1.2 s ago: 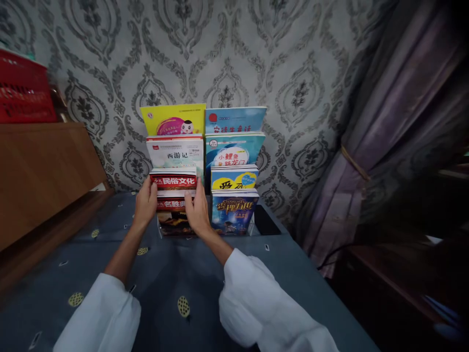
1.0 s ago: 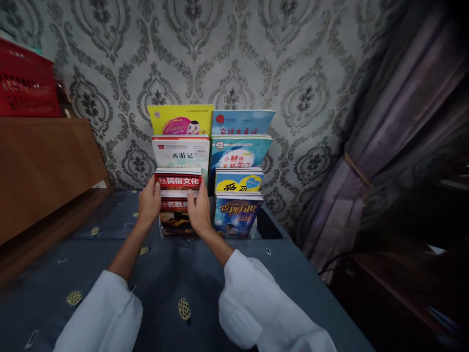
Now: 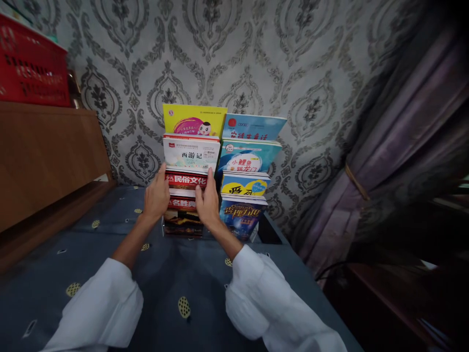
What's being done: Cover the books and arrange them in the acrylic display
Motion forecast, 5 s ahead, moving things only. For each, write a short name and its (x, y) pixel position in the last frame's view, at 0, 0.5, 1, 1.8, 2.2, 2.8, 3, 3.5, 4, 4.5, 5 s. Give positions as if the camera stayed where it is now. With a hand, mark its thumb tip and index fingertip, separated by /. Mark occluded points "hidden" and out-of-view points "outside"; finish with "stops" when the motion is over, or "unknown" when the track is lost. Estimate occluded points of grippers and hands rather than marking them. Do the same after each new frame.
left hand: (167, 179)/(166, 162) (159, 206)/(149, 191) (160, 245)/(162, 235) (160, 248)/(163, 242) (162, 250)/(165, 246) (206, 204)/(207, 190) (204, 192)/(201, 177) (225, 205)/(217, 186) (225, 206)/(220, 188) (229, 190)/(222, 168) (231, 190)/(222, 166)
right hand: (199, 186)/(211, 165) (201, 247)/(201, 223) (208, 282)/(200, 269) (206, 274)/(199, 263) (225, 260)/(219, 249) (263, 245)/(255, 237) (265, 245)/(257, 237) (269, 215)/(268, 201) (263, 209)/(258, 198) (265, 188)/(263, 177) (266, 189)/(264, 178)

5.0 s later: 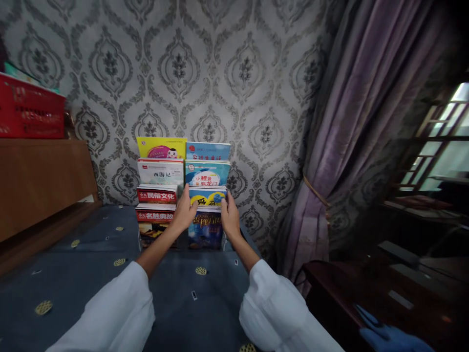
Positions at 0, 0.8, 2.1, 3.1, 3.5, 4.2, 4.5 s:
left hand: (196, 201)/(189, 182) (160, 271)/(166, 264) (136, 268)/(138, 262) (118, 260)/(121, 256) stops
right hand: (223, 199)/(225, 190) (217, 266)/(215, 264) (215, 269)/(215, 267) (214, 266)/(214, 266) stops

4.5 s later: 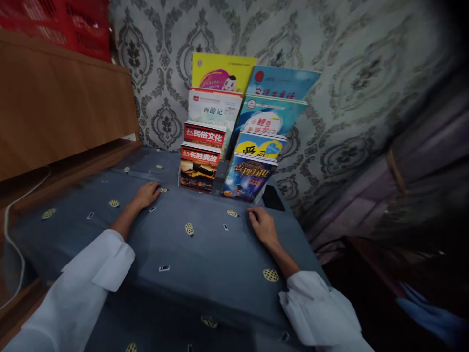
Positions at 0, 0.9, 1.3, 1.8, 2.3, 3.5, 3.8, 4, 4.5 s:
left hand: (159, 189)/(161, 186) (159, 189)/(160, 186) (171, 191)/(173, 190) (232, 189)/(229, 172) (225, 189)/(227, 181) (228, 189)/(231, 175) (229, 189)/(231, 175) (223, 193)/(228, 177) (202, 214)/(211, 214)
right hand: (250, 212)/(244, 212) (251, 212)/(246, 208) (253, 212)/(248, 208) (259, 197)/(263, 186) (253, 200)/(258, 188) (256, 194)/(265, 180) (255, 194)/(264, 180) (256, 197)/(266, 186) (216, 211)/(212, 212)

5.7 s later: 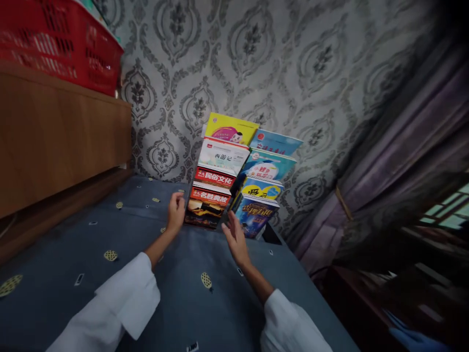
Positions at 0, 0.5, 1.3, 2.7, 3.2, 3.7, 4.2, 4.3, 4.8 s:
dark blue book with gold title: (254, 218) (254, 218) (254, 218) (254, 218) (254, 218) (257, 218) (258, 218) (258, 218) (265, 214)
left hand: (182, 198)/(186, 195) (194, 191)/(193, 181) (197, 192)/(195, 182) (220, 265)/(227, 258) (241, 230)/(233, 210) (249, 219)/(237, 201) (251, 214)/(237, 196) (250, 219)/(239, 199) (223, 183)/(220, 164)
right hand: (224, 225)/(229, 211) (227, 190)/(227, 188) (229, 191)/(225, 191) (264, 238)/(274, 235) (272, 226)/(273, 227) (284, 208)/(268, 206) (286, 209)/(268, 206) (288, 213)/(271, 209) (274, 204)/(268, 192)

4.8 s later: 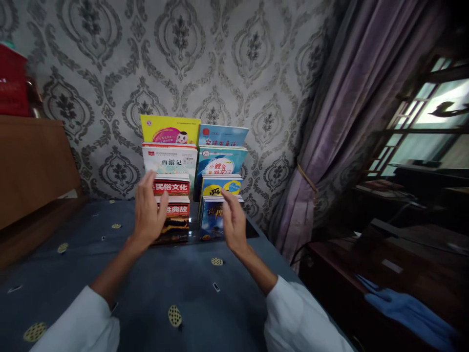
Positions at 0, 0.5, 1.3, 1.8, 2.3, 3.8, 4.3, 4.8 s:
left hand: (167, 194)/(158, 174) (155, 184)/(149, 172) (150, 158)/(154, 164) (149, 157)/(154, 165) (151, 146)/(146, 147) (179, 155)/(173, 146) (177, 155)/(173, 146) (182, 154)/(180, 142)
right hand: (226, 204)/(220, 191) (183, 182)/(184, 175) (187, 171)/(189, 167) (192, 165)/(191, 151) (193, 153)/(186, 144) (198, 157)/(185, 144) (201, 151)/(186, 144) (215, 147)/(210, 144)

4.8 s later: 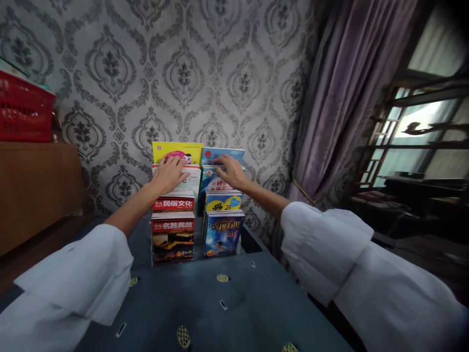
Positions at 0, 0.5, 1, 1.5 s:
left hand: (187, 173)/(186, 163) (193, 151)/(197, 141) (183, 149)/(188, 146) (184, 148)/(189, 147)
right hand: (217, 167)/(212, 163) (226, 160)/(220, 155) (217, 155)/(210, 150) (217, 156)/(211, 152)

